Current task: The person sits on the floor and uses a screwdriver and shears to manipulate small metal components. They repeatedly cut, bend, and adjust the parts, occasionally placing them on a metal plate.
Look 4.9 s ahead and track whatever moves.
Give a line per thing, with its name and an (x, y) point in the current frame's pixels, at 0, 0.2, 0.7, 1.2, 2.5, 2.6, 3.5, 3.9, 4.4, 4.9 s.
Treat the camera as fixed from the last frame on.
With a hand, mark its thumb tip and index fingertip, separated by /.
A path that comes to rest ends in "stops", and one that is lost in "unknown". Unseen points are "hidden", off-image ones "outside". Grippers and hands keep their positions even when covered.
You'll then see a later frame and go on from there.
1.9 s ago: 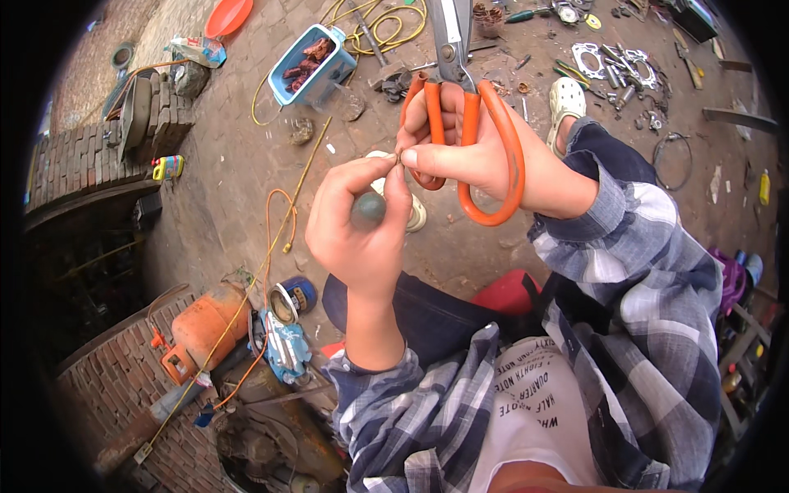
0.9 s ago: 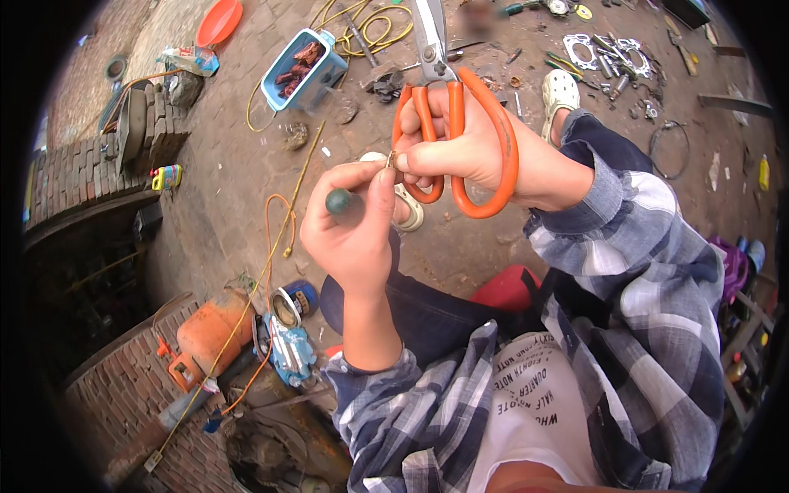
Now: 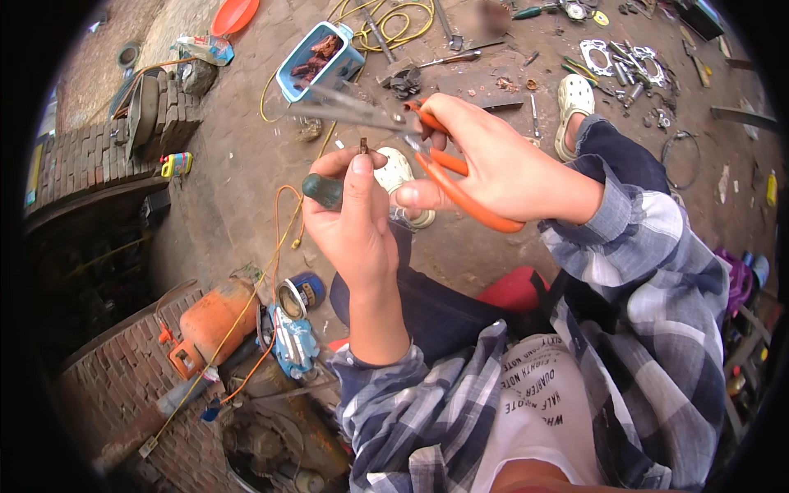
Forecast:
orange-handled shears: (419, 144) (411, 148) (409, 155) (412, 155) (418, 151) (418, 148) (422, 152) (415, 152) (416, 153) (439, 110)
green-handled screwdriver: (325, 192) (323, 193) (320, 196) (322, 195) (330, 195) (330, 194) (337, 192) (351, 196) (334, 198) (352, 198)
small copper metal component: (364, 147) (355, 146) (353, 148) (356, 148) (363, 143) (361, 143) (383, 151) (381, 152) (376, 150) (392, 157)
left hand: (351, 158)/(358, 153) (346, 156)/(354, 153) (347, 160)/(346, 150) (347, 159)/(345, 152) (358, 158)/(348, 155) (356, 160)/(346, 152) (368, 160)/(363, 157) (366, 161)/(357, 153) (357, 163)/(352, 153) (390, 168)/(386, 157)
right hand: (402, 202)/(426, 129) (408, 218)/(427, 131) (413, 215)/(428, 138) (412, 202)/(431, 141) (432, 175)/(442, 140) (419, 175)/(441, 132) (420, 177)/(444, 137) (410, 193)/(432, 134) (404, 194)/(434, 147) (413, 167)/(418, 157)

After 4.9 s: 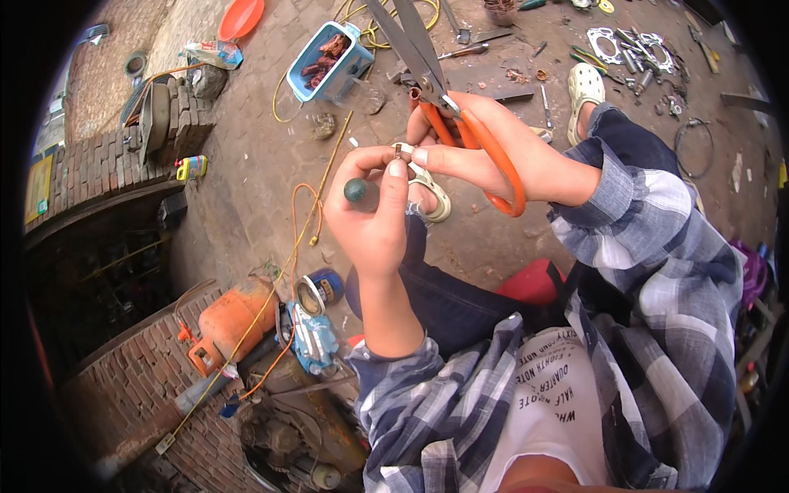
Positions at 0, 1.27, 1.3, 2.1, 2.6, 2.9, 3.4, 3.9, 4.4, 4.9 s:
orange-handled shears: (444, 104) (418, 147) (418, 149) (421, 149) (424, 149) (426, 151) (424, 149) (427, 169) (430, 159) (429, 167)
green-handled screwdriver: (361, 194) (337, 196) (335, 196) (331, 195) (334, 190) (335, 187) (342, 186) (338, 199) (349, 193) (346, 199)
small copper metal component: (399, 152) (376, 154) (376, 155) (380, 150) (383, 150) (384, 151) (383, 151) (376, 160) (393, 159) (390, 165)
left hand: (397, 162)/(394, 152) (363, 160)/(354, 148) (359, 163)/(349, 150) (348, 161)/(344, 147) (356, 160)/(352, 148) (360, 157)/(363, 147) (363, 157)/(364, 149) (360, 168)/(362, 167) (380, 167)/(378, 160) (375, 171)/(376, 166)
right hand: (420, 161)/(426, 151) (416, 184)/(431, 132) (416, 186)/(431, 130) (420, 192)/(435, 132) (422, 185)/(441, 127) (423, 184)/(449, 131) (421, 181)/(446, 126) (422, 212)/(453, 164) (431, 206)/(451, 144) (430, 210)/(460, 154)

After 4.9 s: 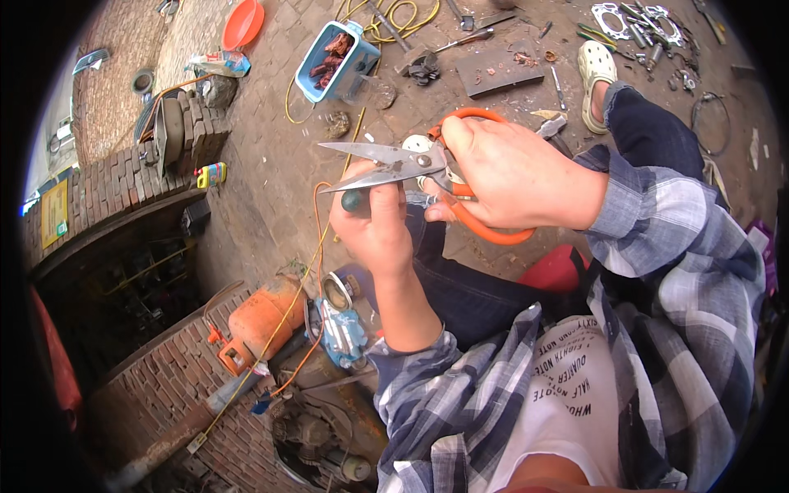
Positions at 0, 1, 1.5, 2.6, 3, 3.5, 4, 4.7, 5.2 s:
orange-handled shears: (436, 163) (435, 169) (433, 178) hidden hidden (544, 167) stops
green-handled screwdriver: (355, 202) (350, 205) (346, 197) (406, 199) (464, 191) (582, 120) (511, 169) (515, 161) (561, 91)
small copper metal component: (396, 165) (396, 170) (376, 168) (442, 181) (451, 180) (463, 180) (469, 193) (475, 186) (478, 121)
left hand: (381, 173)/(382, 167) (375, 177)/(384, 181) (370, 175)/(391, 185) (439, 193)/(446, 201) (491, 190)/(490, 178) (461, 188)/(470, 197) (467, 200)/(479, 183) (474, 197)/(467, 198) (474, 126)/(483, 130)
right hand: (440, 207)/(466, 147) (437, 208)/(465, 154) (431, 206)/(465, 190) (505, 177)/(504, 168) (471, 196)/(467, 171) (548, 43)/(523, 46) (478, 185)/(461, 184) (479, 176)/(470, 171) (547, 67)/(528, 50)

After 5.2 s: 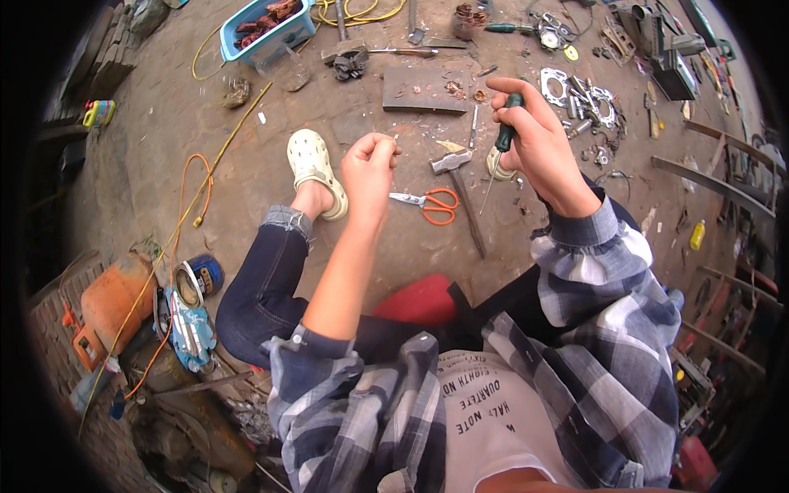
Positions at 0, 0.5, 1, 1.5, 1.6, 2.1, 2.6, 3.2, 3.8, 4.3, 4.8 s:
green-handled screwdriver: (504, 138) (468, 85) (442, 93) (435, 95) (436, 94) (436, 96) (434, 96) (431, 99) (431, 113) (427, 111) (434, 117)
small copper metal component: (396, 138) (423, 120) (420, 120) (422, 119) (422, 118) (422, 118) (422, 118) (422, 118) (423, 119) (424, 120) (418, 110)
left hand: (389, 142)/(397, 148) (421, 124)/(425, 124) (420, 122)/(423, 123) (421, 123)/(425, 123) (422, 123)/(426, 123) (422, 122)/(426, 123) (422, 121)/(427, 124) (422, 120)/(425, 124) (425, 121)/(428, 127) (425, 122)/(428, 127) (433, 120)/(417, 114)
right hand: (503, 112)/(489, 88) (468, 81)/(474, 72) (449, 98)/(445, 85) (438, 100)/(437, 85) (438, 99)/(437, 84) (438, 100)/(438, 86) (436, 101)/(436, 87) (433, 104)/(434, 92) (439, 121)/(433, 107) stops

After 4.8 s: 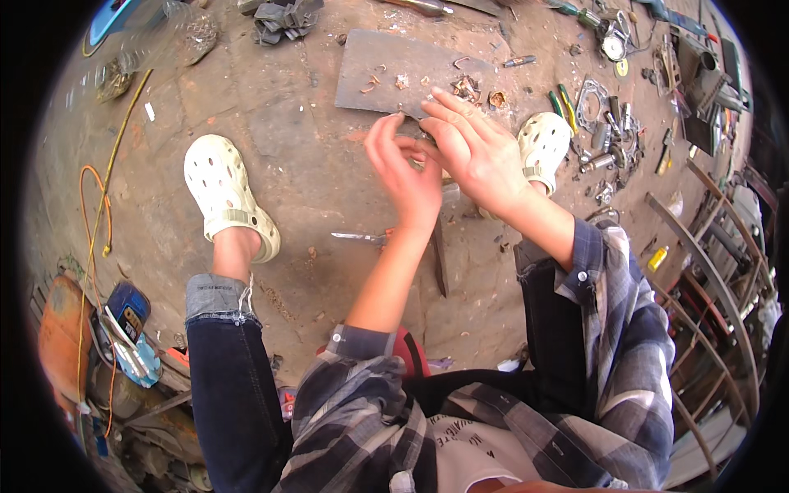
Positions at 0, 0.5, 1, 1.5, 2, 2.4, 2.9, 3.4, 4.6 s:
green-handled screwdriver: (428, 136) (441, 127) (460, 142) (452, 124) (451, 123) (452, 128) (448, 121) (471, 157) (368, 118)
steel hammer: (441, 234) (441, 234) (441, 243) (474, 211) (502, 195) (511, 194) (524, 224) (447, 229) (388, 222)
left hand: (423, 133)/(399, 117) (443, 132)/(433, 104) (446, 150)/(450, 123) (445, 137)/(443, 109) (445, 131)/(440, 105) (442, 134)/(440, 110) (443, 130)/(434, 106) (468, 162)/(459, 137) (390, 113)/(389, 105)
right hand: (437, 145)/(433, 120) (422, 172)/(435, 93) (426, 226)/(445, 214) (456, 210)/(452, 223) (478, 189)/(477, 212) (477, 187)/(480, 203) (492, 200)/(493, 215) (432, 214)/(445, 215) (406, 112)/(416, 105)

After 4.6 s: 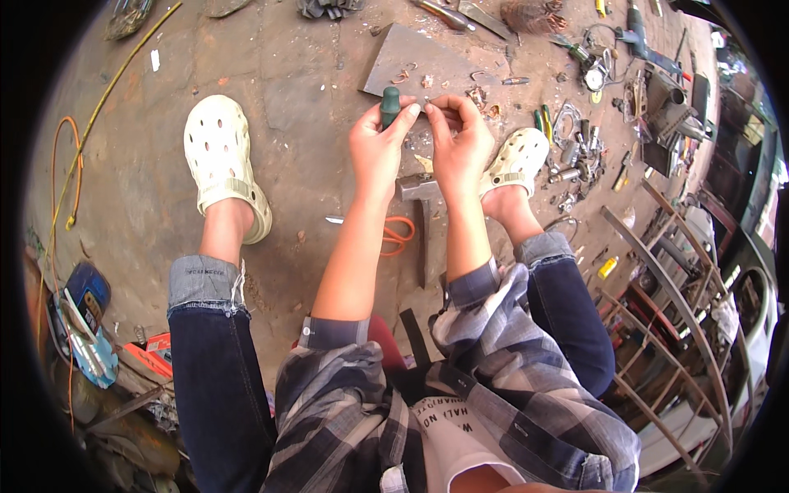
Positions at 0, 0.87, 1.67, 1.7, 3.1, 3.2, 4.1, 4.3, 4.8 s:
green-handled screwdriver: (390, 108) (385, 114) (386, 111) (385, 111) (418, 165) (416, 163) (433, 152) (438, 148) (448, 134)
small copper metal component: (423, 108) (460, 128) (456, 123) (454, 123) (407, 103) stops
left hand: (412, 108)/(410, 100) (448, 121)/(445, 116) (442, 116)/(444, 113) (440, 115)/(444, 112) (433, 150)/(424, 138) (430, 146)/(423, 134) (429, 143)/(437, 125) (431, 140)/(440, 120) (431, 136)/(440, 114)
right hand: (427, 109)/(437, 104) (456, 141)/(476, 128) (461, 133)/(472, 117) (460, 132)/(470, 117) (405, 110)/(415, 103) stops

